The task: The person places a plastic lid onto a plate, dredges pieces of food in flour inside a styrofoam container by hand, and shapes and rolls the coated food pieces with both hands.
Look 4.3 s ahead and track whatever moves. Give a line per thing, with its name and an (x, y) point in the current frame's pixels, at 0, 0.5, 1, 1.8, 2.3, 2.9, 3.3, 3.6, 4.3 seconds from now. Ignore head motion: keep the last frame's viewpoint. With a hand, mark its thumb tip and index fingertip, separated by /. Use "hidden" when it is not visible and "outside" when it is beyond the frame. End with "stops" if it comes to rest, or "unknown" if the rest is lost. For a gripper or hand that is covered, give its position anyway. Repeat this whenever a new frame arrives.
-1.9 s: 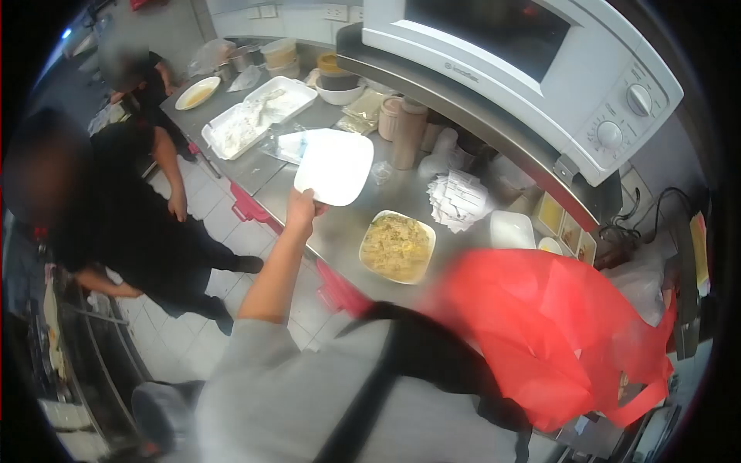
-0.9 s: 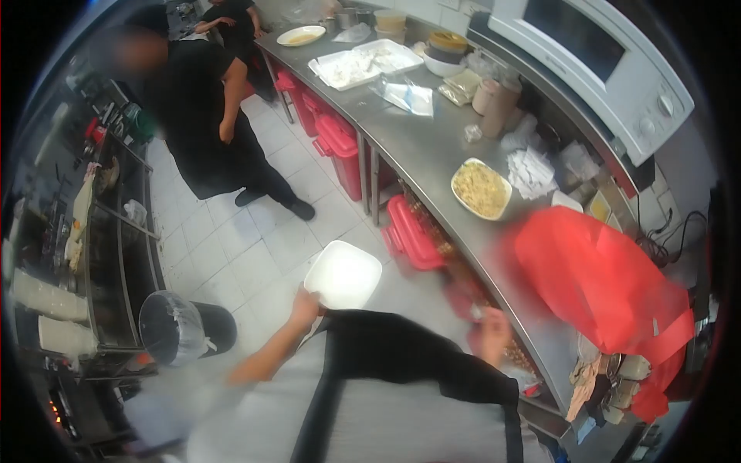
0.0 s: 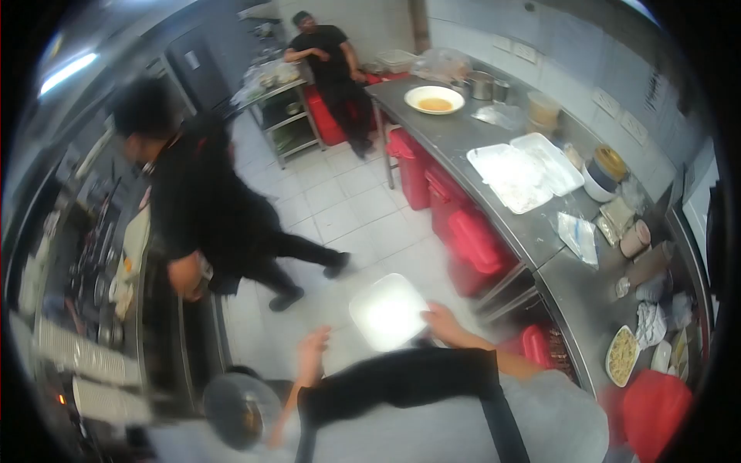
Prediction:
white square plastic lid: (389, 313) (400, 153) (425, 103) stops
left hand: (323, 329)/(328, 330) (322, 233)/(322, 234) (328, 156)/(330, 161) (387, 121)/(387, 127) (435, 138)/(434, 142) (429, 141)/(428, 145) (466, 158)/(467, 144) (512, 188)/(521, 160) (507, 187)/(518, 156)
right hand: (422, 312)/(416, 306) (424, 150)/(425, 148) (428, 98)/(436, 104) (494, 131)/(495, 131) (531, 199)/(532, 186) (531, 203)/(533, 192) (532, 196)/(534, 178) (513, 194)/(525, 174) (517, 193)/(529, 173)

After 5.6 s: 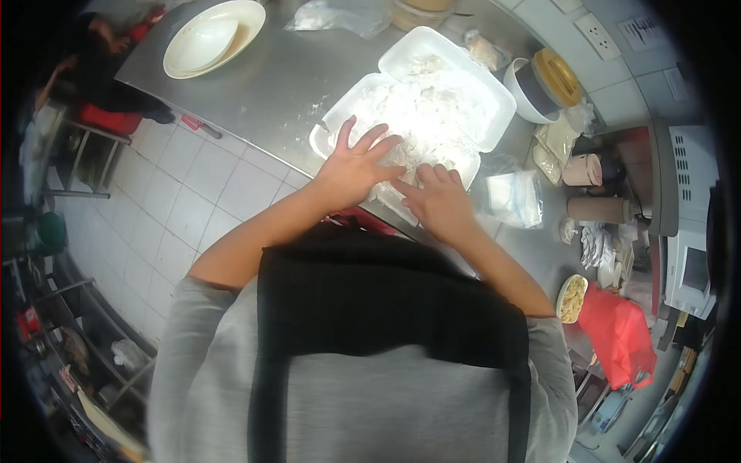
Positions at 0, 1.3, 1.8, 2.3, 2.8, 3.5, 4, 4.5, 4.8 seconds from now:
flour-coated slab of food: (415, 141) (415, 146) (417, 146) (419, 148) (419, 154) (416, 155) (418, 150) (424, 154) (423, 155)
left hand: (370, 172)/(400, 170) (377, 172)/(393, 172) (383, 173)/(395, 173) (385, 175)/(395, 175) (376, 167)/(412, 169) (366, 177)/(387, 177) (374, 188)/(403, 184) (384, 174)/(399, 172) (383, 175)/(391, 173)
right hand: (410, 203)/(400, 184) (417, 197)/(406, 178) (417, 199)/(406, 180) (418, 200)/(406, 182) (428, 211)/(433, 201) (402, 213)/(417, 193) (403, 199)/(422, 186) (407, 197)/(422, 187) (403, 200)/(417, 192)

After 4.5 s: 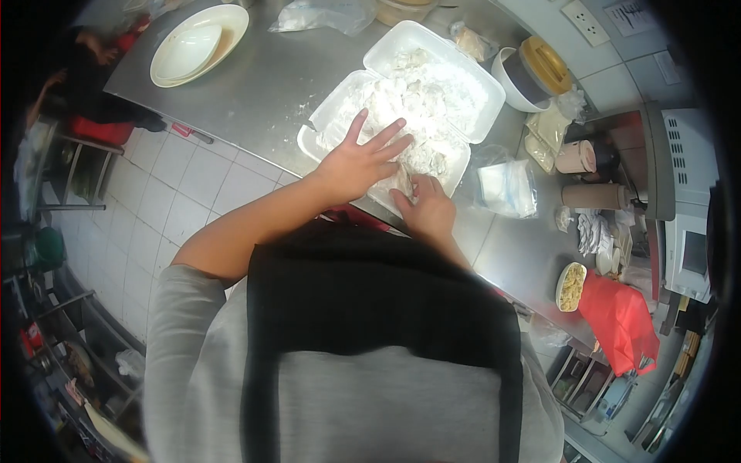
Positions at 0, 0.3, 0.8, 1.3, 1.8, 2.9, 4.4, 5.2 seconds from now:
flour-coated slab of food: (415, 148) (413, 149) (410, 149) (400, 152) (408, 135) (399, 146) (394, 142) (392, 147)
left hand: (373, 170)/(388, 168) (372, 171)/(380, 169) (363, 164)/(385, 159) (276, 177)/(307, 153) (189, 211)/(201, 181) (390, 176)/(393, 127) (373, 184)/(377, 140) (372, 180)/(372, 141)
right hand: (397, 192)/(413, 182) (394, 196)/(408, 187) (393, 196)/(404, 180) (435, 164)/(422, 153) (444, 63)/(445, 57) (444, 192)/(451, 176) (443, 159)/(448, 148) (429, 158)/(434, 152)

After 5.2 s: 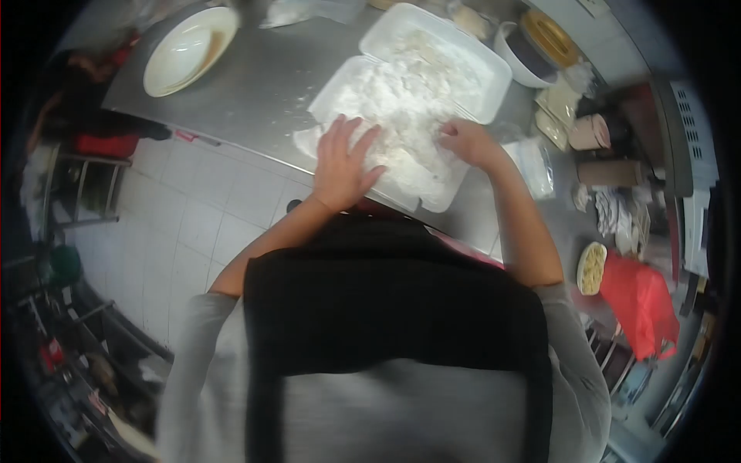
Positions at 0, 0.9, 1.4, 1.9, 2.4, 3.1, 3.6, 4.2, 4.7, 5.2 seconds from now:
flour-coated slab of food: (401, 133) (405, 142) (411, 136) (413, 140) (417, 143) (417, 142) (417, 140) (417, 137) (421, 137) (410, 136)
left hand: (381, 168)/(377, 127) (383, 168)/(383, 127) (413, 198)/(436, 177) (419, 185)/(437, 163) (420, 176)/(431, 162) (421, 167)/(434, 132) (416, 181)/(432, 158) (420, 186)/(429, 155) (422, 182)/(429, 152) (433, 103)/(444, 69)
right hand: (439, 140)/(444, 134) (441, 151)/(444, 129) (446, 150)/(443, 132) (451, 154)/(449, 127) (439, 179)/(454, 154) (436, 178)/(450, 144) (441, 181)/(443, 159) (454, 153)/(440, 133) (457, 149)/(443, 130) (444, 118)/(463, 90)

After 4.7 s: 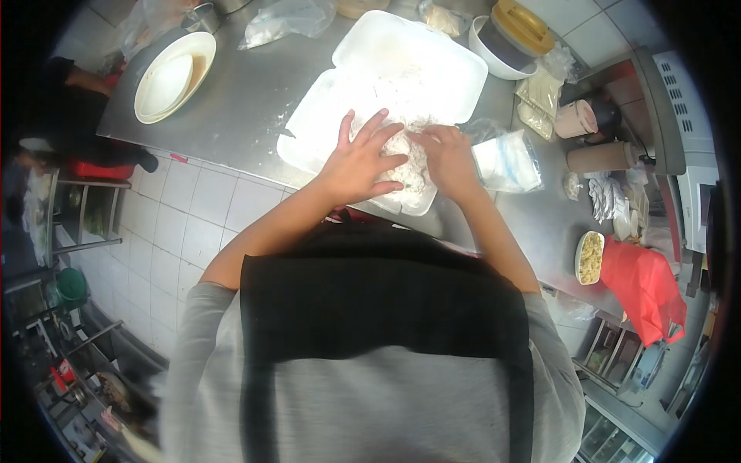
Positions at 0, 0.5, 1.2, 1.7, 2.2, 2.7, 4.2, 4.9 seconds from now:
flour-coated slab of food: (402, 141) (391, 142) (382, 138) (376, 137) (376, 138) (368, 132) (355, 146) (354, 151)
left hand: (399, 188)/(403, 157) (403, 109)/(410, 73) (410, 83)/(415, 76) (403, 87)/(401, 60) (390, 107)/(393, 67) (348, 68)/(331, 81) (301, 131)/(312, 127) (317, 123)/(323, 121)
right hand: (432, 151)/(416, 134) (417, 122)/(434, 92) (408, 127)/(424, 96) (400, 87)/(396, 83) (405, 78)/(396, 79) (395, 81)/(391, 83) (339, 89)/(336, 88) (345, 136)/(320, 84)

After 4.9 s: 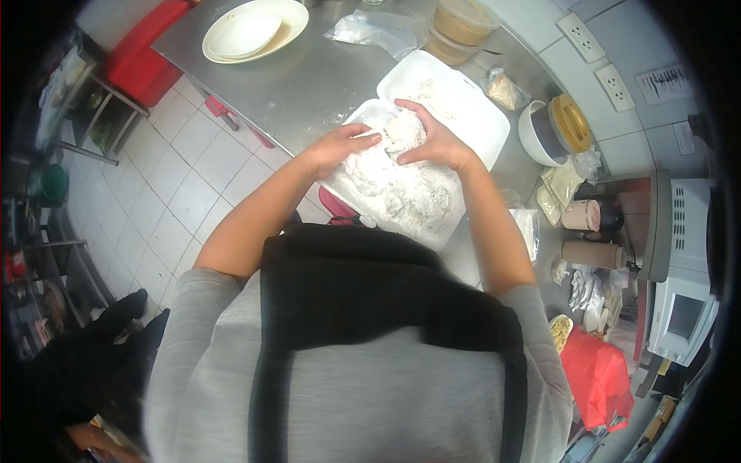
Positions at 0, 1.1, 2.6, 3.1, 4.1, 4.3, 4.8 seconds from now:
left hand: (380, 138)/(381, 138) (382, 148)/(385, 142) (379, 138)/(378, 139) (397, 131)/(389, 130) (405, 144)/(399, 129) (408, 142)/(408, 133) (403, 141)/(410, 134)
right hand: (400, 160)/(396, 105) (406, 136)/(400, 118) (393, 147)/(397, 114) (405, 122)/(402, 120) (418, 160)/(413, 143) (422, 153)/(415, 143) (421, 146)/(411, 142)

